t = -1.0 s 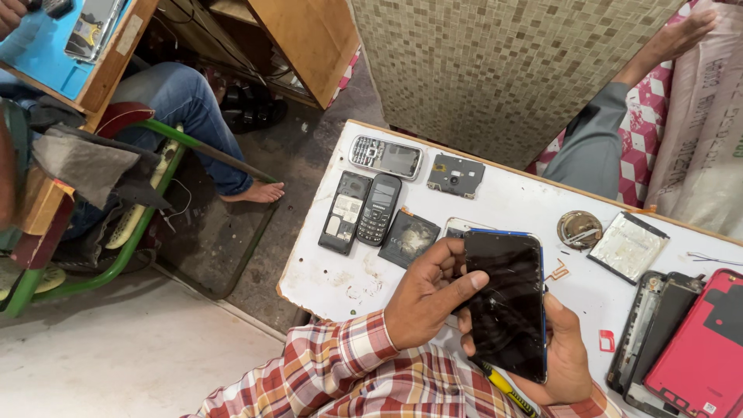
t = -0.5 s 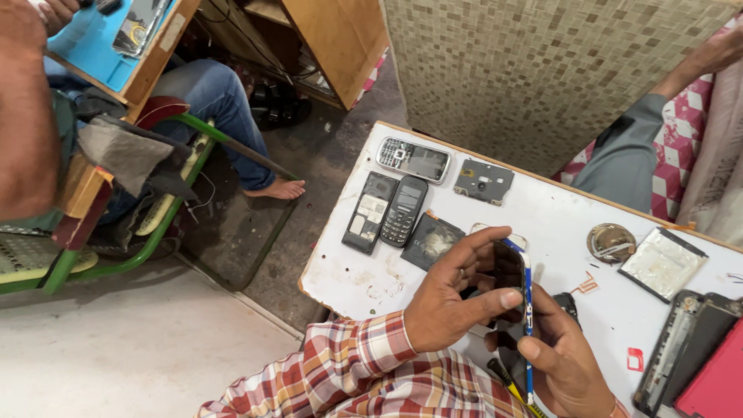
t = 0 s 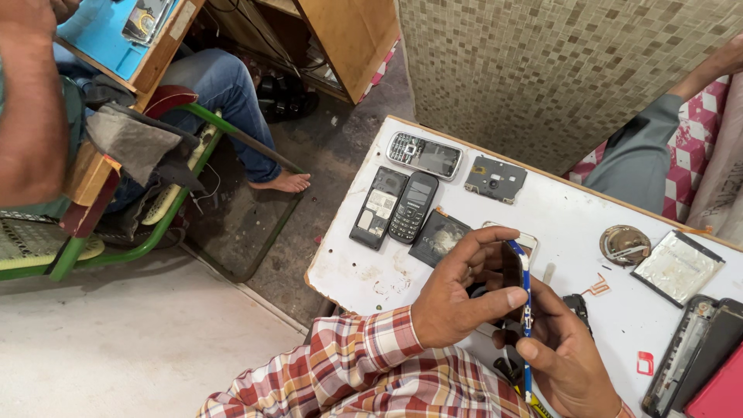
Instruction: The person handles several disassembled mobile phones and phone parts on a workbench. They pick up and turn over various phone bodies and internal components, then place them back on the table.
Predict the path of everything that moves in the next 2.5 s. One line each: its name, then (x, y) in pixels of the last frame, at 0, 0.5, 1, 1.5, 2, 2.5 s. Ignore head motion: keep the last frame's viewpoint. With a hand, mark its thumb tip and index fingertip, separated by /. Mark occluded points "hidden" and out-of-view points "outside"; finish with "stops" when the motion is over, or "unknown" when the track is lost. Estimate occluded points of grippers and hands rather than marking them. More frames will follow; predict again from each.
blue smartphone with cracked screen: (521, 316) (426, 272) (377, 284) (501, 283) (702, 325) (670, 307)
white smartphone: (502, 265) (502, 265) (502, 265) (504, 269) (505, 272) (515, 282)
left hand: (517, 296)/(515, 234) (405, 214)/(431, 192) (371, 232)/(407, 213) (521, 289)/(519, 210) (499, 317)/(488, 244) (490, 335)/(499, 249)
right hand: (527, 338)/(514, 278) (566, 307)/(557, 286) (561, 304)/(577, 277) (463, 355)/(510, 271) (636, 328)/(701, 305) (599, 324)/(663, 294)

